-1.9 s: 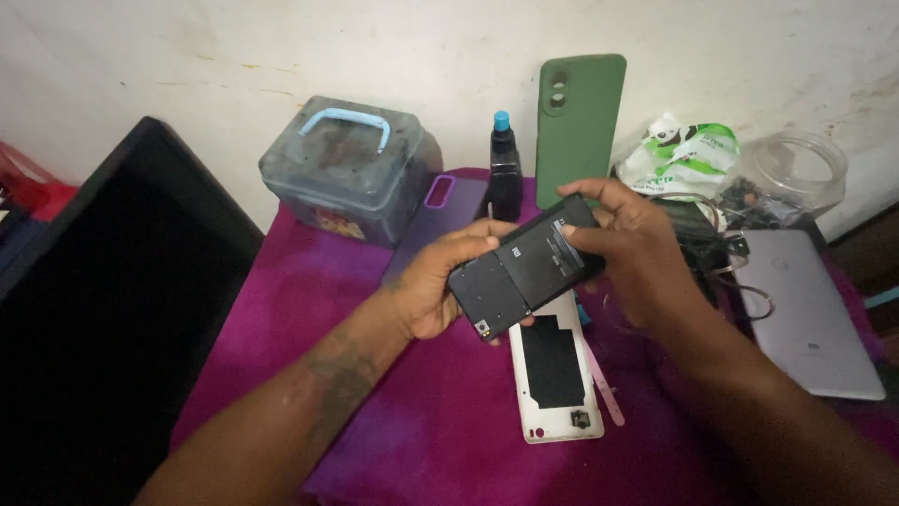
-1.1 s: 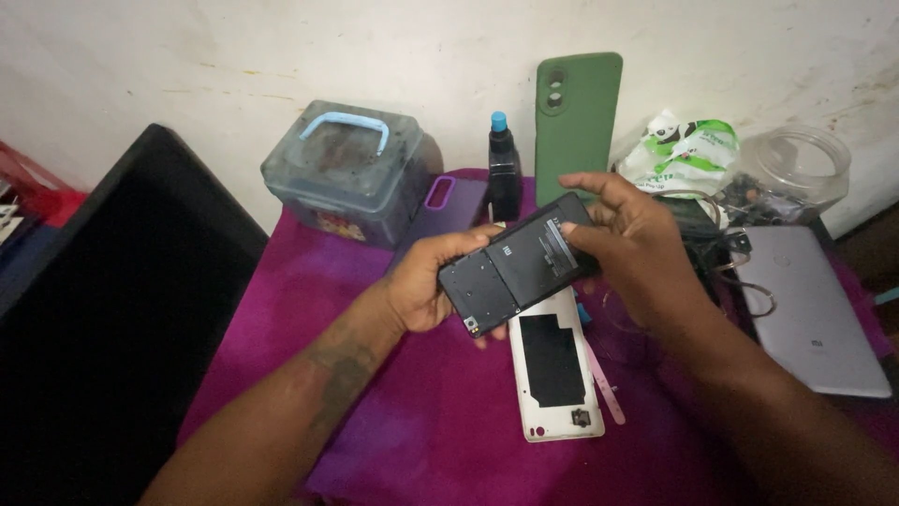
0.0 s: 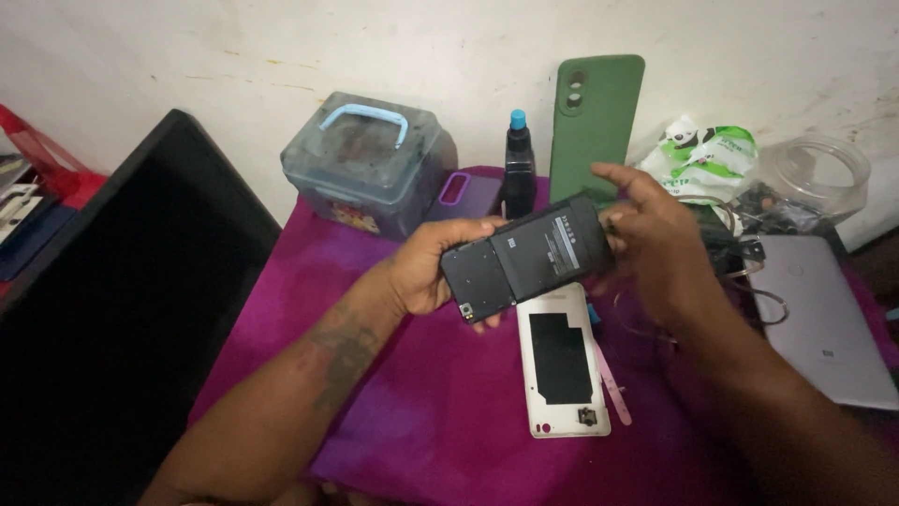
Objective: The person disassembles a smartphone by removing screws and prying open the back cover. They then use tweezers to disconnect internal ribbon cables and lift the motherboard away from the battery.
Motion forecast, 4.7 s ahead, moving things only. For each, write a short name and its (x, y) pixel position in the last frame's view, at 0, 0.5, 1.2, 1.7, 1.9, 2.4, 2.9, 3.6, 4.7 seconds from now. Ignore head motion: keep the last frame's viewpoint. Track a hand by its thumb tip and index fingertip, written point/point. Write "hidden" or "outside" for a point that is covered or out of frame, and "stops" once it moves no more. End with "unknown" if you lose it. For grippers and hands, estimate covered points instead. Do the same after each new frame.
black opened smartphone: (527, 259) (519, 249) (514, 238) (514, 227) (517, 230) (518, 226) (526, 231) stops
blue precision screwdriver: (594, 313) (594, 313) (584, 294) (579, 282) (582, 267) (660, 199) (613, 271) (589, 281) (561, 287)
black motherboard cover plate: (476, 281) (471, 273) (467, 267) (477, 263) (484, 267) (485, 263) (492, 267) stops
left hand: (489, 231)/(521, 235) (479, 223)/(515, 224) (471, 218)/(509, 213) (475, 212)/(509, 202) (483, 215)/(512, 204) (482, 213)/(520, 206) (489, 220)/(525, 211) (489, 221)/(524, 213) (487, 224)/(519, 216)
right hand: (612, 220)/(595, 167) (587, 250)/(587, 257) (568, 264)/(572, 269) (569, 275)/(565, 251) (581, 257)/(583, 240) (666, 174)/(682, 129) (629, 278)/(661, 243) (603, 290)/(624, 263) (564, 301)/(586, 276)

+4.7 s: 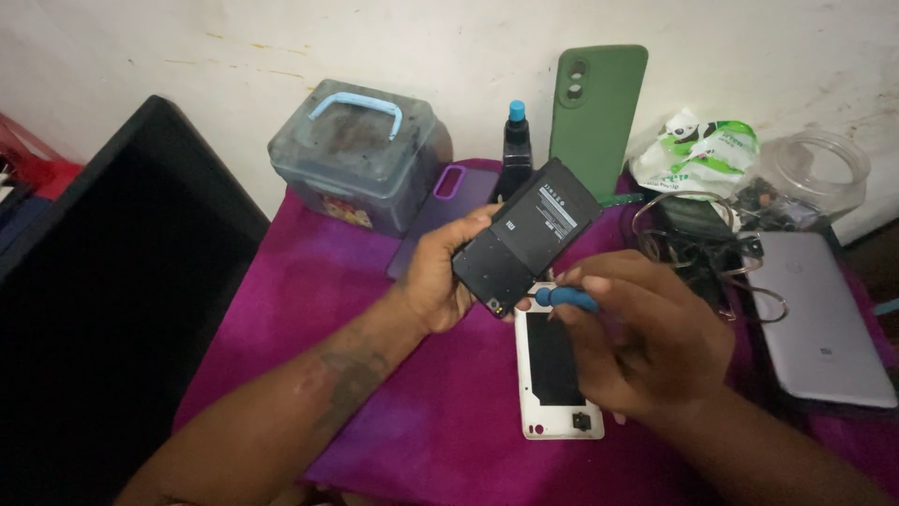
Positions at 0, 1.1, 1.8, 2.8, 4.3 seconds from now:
black opened smartphone: (525, 236) (523, 240) (526, 245) (530, 257) (528, 255)
black motherboard cover plate: (492, 274) (491, 277) (496, 282) (500, 294) (498, 290)
left hand: (484, 223)/(517, 214) (484, 228)/(515, 213) (491, 237)/(524, 220) stops
right hand: (566, 308)/(591, 283) (569, 303)/(558, 281) (566, 295)/(597, 269) (569, 320)/(594, 283) (578, 305)/(588, 276)

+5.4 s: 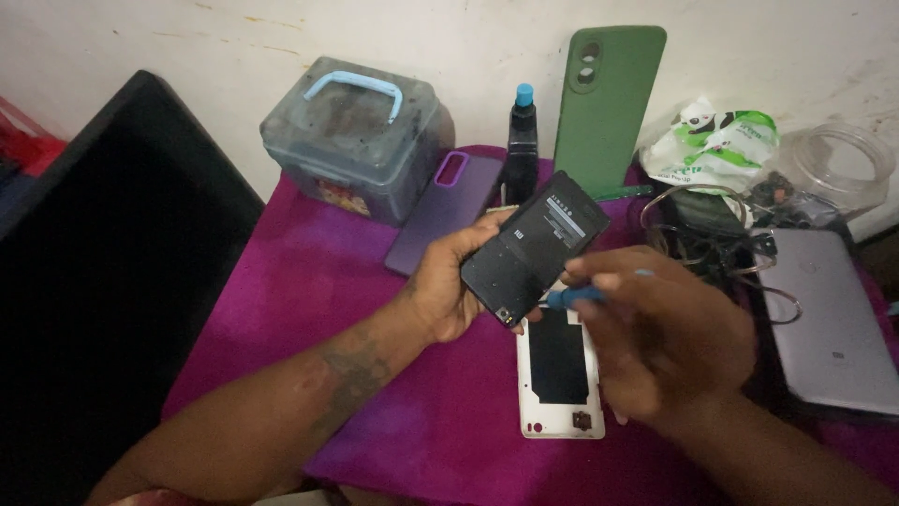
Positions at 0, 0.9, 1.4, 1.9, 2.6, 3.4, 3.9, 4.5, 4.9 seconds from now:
blue precision screwdriver: (580, 295) (584, 294) (584, 294) (591, 285) (591, 291) (596, 283) (604, 278) (638, 228) (640, 226)
right hand: (585, 301)/(605, 283) (598, 295)/(609, 262) (591, 294)/(610, 269) (590, 299)/(597, 255) (581, 309)/(610, 260) (597, 291)/(625, 250) (616, 286)/(637, 241) (665, 205)/(695, 133) (668, 199)/(693, 126)

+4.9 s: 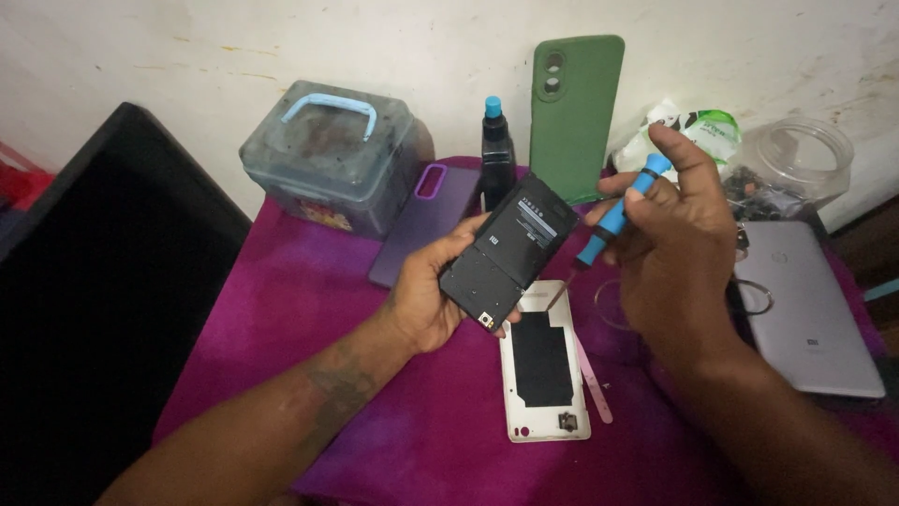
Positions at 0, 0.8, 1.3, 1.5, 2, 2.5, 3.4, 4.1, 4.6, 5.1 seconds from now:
black opened smartphone: (507, 253) (506, 249) (500, 241) (500, 242) (504, 242) (504, 244) (506, 245) (503, 237) stops
blue precision screwdriver: (608, 228) (587, 260) (579, 259) (570, 262) (560, 276) (556, 288) (565, 292) (578, 252) stops
left hand: (470, 243)/(504, 221) (470, 236)/(504, 213) (463, 231)/(494, 204) (465, 232)/(496, 205) (464, 232)/(497, 204) (466, 234)/(502, 207) (471, 237)/(504, 207) (469, 235)/(499, 204) (469, 237)/(493, 203) (470, 238)/(492, 199)
right hand: (632, 200)/(652, 129) (588, 221)/(588, 188) (581, 223)/(575, 198) (572, 223)/(566, 198) (561, 233)/(550, 218) (561, 232)/(553, 226) (588, 229)/(567, 179) (479, 316)/(494, 252) stops

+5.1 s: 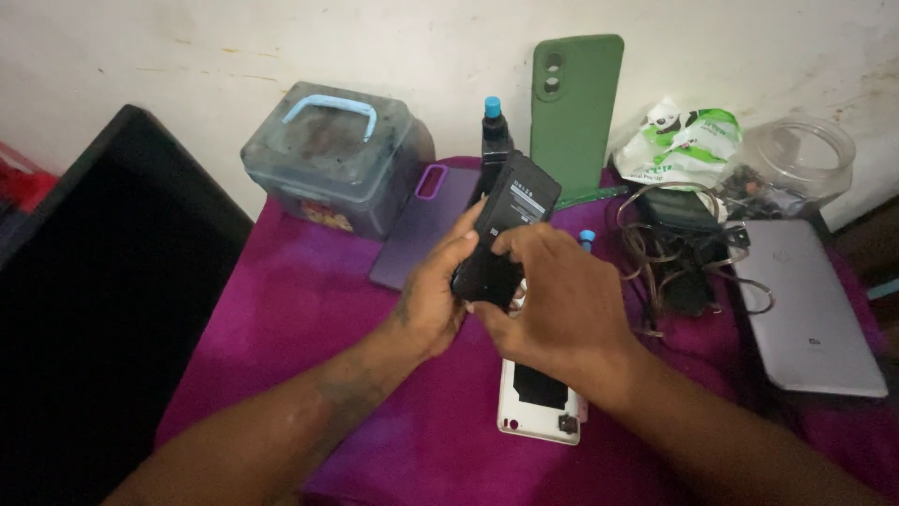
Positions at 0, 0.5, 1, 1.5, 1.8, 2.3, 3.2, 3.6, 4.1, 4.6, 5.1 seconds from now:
black opened smartphone: (504, 232) (504, 231) (499, 233) (476, 211) (473, 206) (464, 192) (518, 233) (528, 242) (516, 270) (513, 270) (518, 278)
black motherboard cover plate: (486, 277) (487, 278) (486, 281) (526, 260) (515, 282) (500, 302) (487, 320) stops
left hand: (472, 236)/(494, 198) (471, 234)/(491, 196) (464, 229)/(487, 192) (438, 212)/(454, 174) (435, 209)/(449, 170) (427, 200)/(445, 155) (473, 236)/(500, 192) (491, 245)/(503, 203) (521, 248)/(523, 227) stops
right hand: (478, 308)/(498, 252) (479, 308)/(492, 250) (482, 310)/(477, 233) (508, 295)/(525, 222) (507, 312)/(501, 257) (502, 332)/(489, 284) (578, 213)/(565, 196) (559, 212)/(557, 202) (554, 224)/(549, 218) (577, 221)/(575, 218) (571, 229)/(578, 228)

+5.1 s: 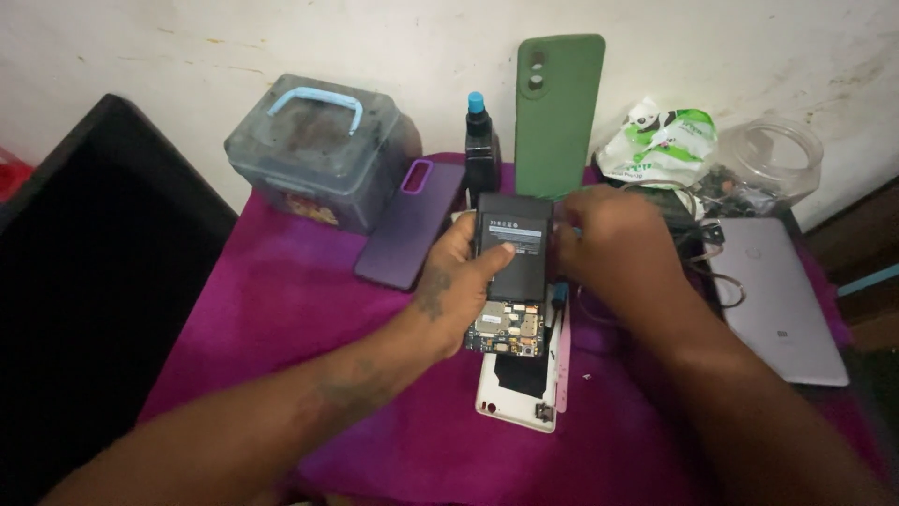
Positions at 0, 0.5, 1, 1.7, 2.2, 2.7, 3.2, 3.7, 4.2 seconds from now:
black opened smartphone: (508, 274) (513, 277) (512, 276) (501, 261) (497, 256) (505, 262) (506, 250) (515, 248) (520, 247)
left hand: (515, 245)/(516, 224) (517, 256)/(516, 231) (516, 261)/(514, 220) (502, 245)/(501, 202) (497, 244)/(494, 200) (499, 235)/(489, 223) (501, 232)/(486, 225) (503, 240)/(491, 230) (504, 243)/(492, 235)
right hand: (561, 226)/(568, 225) (569, 227)/(562, 214) (572, 230)/(564, 215) (537, 227)/(527, 206) (524, 253)/(515, 224) (527, 247)/(525, 208) (519, 259)/(505, 232) (528, 252)/(519, 220) (536, 253)/(524, 217)

